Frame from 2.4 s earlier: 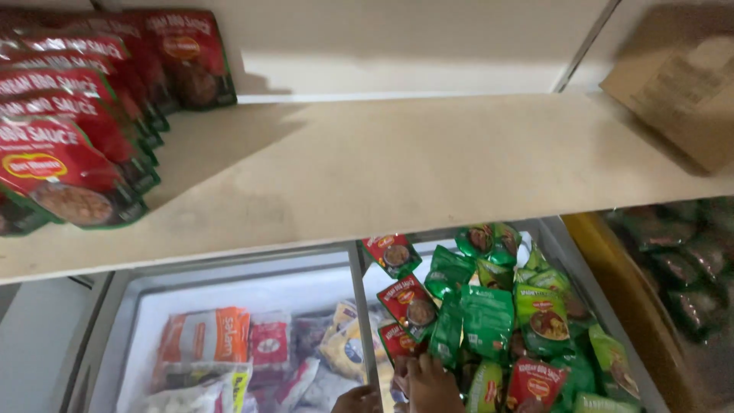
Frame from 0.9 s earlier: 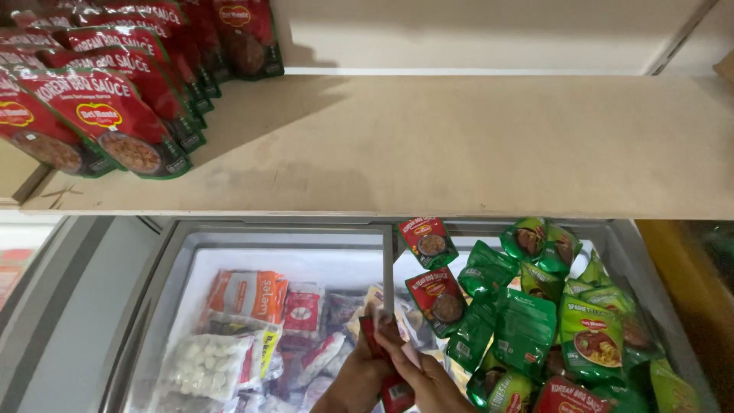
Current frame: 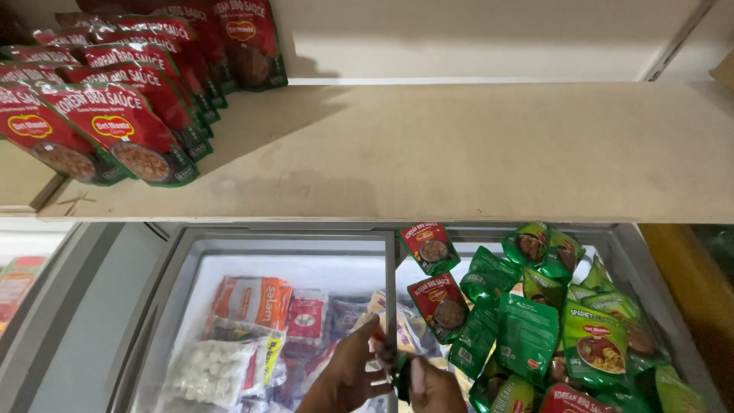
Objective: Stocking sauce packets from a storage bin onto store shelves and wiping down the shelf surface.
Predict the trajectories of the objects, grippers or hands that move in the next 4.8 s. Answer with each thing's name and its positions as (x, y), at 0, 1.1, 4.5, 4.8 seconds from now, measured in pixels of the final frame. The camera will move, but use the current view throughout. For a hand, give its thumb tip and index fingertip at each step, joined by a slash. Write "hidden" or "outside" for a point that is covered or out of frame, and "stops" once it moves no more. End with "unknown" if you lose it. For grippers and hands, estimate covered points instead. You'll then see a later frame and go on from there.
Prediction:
red Korean BBQ sauce pouch: (392, 365) (420, 355) (273, 90) (236, 49)
small pink wiping cloth: hidden (474, 324) (343, 101) (333, 158)
left hand: (374, 322)/(384, 343) (423, 392)/(432, 367) unknown
right hand: (413, 382)/(396, 360) (452, 318)/(448, 334) (326, 123)/(336, 113) (331, 165)/(320, 147)

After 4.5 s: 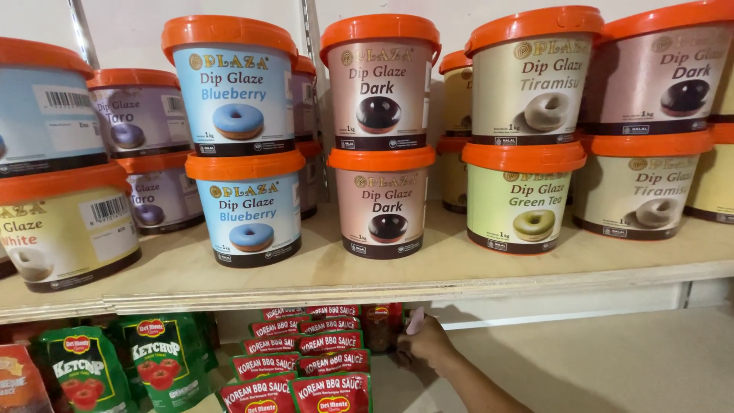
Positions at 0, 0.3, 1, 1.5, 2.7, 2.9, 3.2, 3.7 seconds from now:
red Korean BBQ sauce pouch: (383, 327) (394, 312) stops
small pink wiping cloth: (415, 321) (432, 382) outside hidden outside outside outside outside
right hand: (403, 342)/(409, 332) (433, 390)/(415, 371) outside outside outside outside outside outside

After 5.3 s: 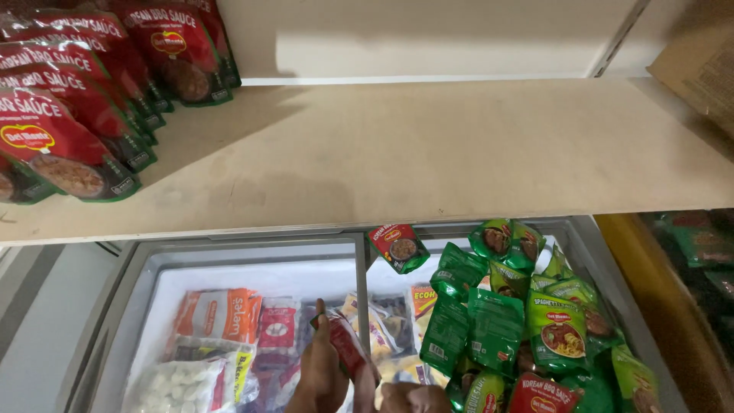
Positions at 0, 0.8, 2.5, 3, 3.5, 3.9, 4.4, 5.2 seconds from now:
red Korean BBQ sauce pouch: (347, 350) (249, 358) (202, 90) (196, 81) (164, 57) stops
red Korean BBQ sauce pouch: (399, 247) (399, 247) (399, 247) (399, 247) (399, 247) (399, 247) (407, 246) (364, 344)
small pink wiping cloth: (366, 390) hidden (306, 176) (303, 176) (316, 189) (552, 203) hidden hidden
left hand: (324, 318)/(345, 317) (330, 378)/(345, 337) unknown
right hand: (391, 381)/(399, 402) (394, 279)/(367, 286) (276, 135)/(269, 117) (277, 133)/(276, 117) (322, 196)/(305, 179) (543, 204)/(541, 187) (420, 278)/(412, 244) (387, 393)/(389, 383)

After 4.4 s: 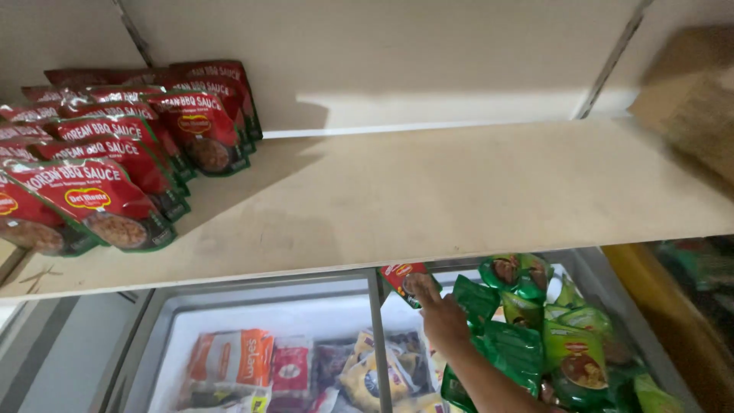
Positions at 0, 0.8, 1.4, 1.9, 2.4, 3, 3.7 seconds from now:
red Korean BBQ sauce pouch: (408, 282) (371, 385) outside (427, 412) (415, 402) (381, 384) (343, 362)
small pink wiping cloth: hidden hidden (431, 359) hidden hidden (373, 399) outside
left hand: (397, 405)/(388, 404) (371, 404)/(392, 385) outside outside (371, 389)/(393, 392) (343, 392)/(361, 383) (301, 375)/(322, 356)
right hand: (422, 314)/(413, 279) outside (437, 362)/(427, 337) (434, 367)/(426, 392) (446, 356)/(433, 367) outside/(377, 399) (393, 352)/(368, 370)

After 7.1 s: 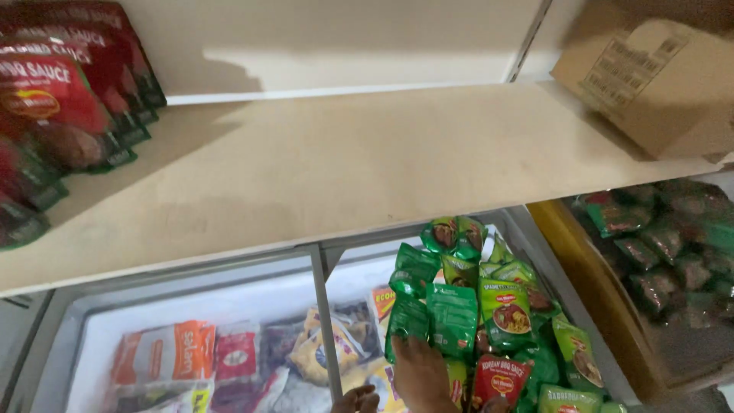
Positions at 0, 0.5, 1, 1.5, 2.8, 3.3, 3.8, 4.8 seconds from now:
green spaghetti sauce pouch: (407, 327) (360, 352) (382, 327) stops
red Korean BBQ sauce pouch: (500, 384) (500, 384) (500, 384) (467, 404) (405, 368) (281, 380) (338, 359) (279, 404)
red Korean BBQ sauce pouch: hidden hidden hidden hidden (465, 395) (355, 358) (351, 362) (343, 372)
small pink wiping cloth: hidden hidden (404, 397) hidden (479, 391) (361, 314) (337, 328) (291, 357)
left hand: (376, 395)/(369, 389) (347, 344)/(355, 339) outside outside/(453, 379) (383, 348)/(390, 349) (272, 368)/(280, 362) (319, 358)/(330, 356) (278, 358)/(300, 350)
right hand: (399, 363)/(397, 336) (368, 388)/(374, 358) (406, 396)/(400, 387) (468, 393)/(466, 387) (459, 406)/(476, 397) (350, 333)/(341, 317) (344, 393)/(324, 363) (309, 387)/(299, 360)

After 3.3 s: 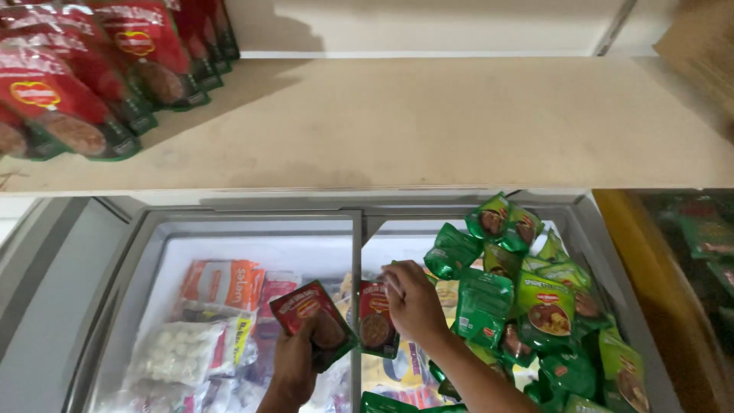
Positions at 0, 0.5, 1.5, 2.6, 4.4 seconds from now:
red Korean BBQ sauce pouch: (312, 324) (362, 315) (305, 341) (284, 312) (294, 307)
red Korean BBQ sauce pouch: (377, 318) (373, 320) (362, 325) (362, 325) hidden
small pink wiping cloth: (392, 282) (369, 291) (324, 307) (350, 324) (382, 272)
left hand: (308, 314)/(316, 311) (349, 313)/(359, 314) (313, 305)/(333, 303) (310, 306)/(313, 281) (294, 291)/(309, 284)
right hand: (380, 297)/(373, 281) (367, 350)/(353, 319) (336, 337)/(331, 312) (336, 322)/(328, 311) (356, 270)/(364, 261)

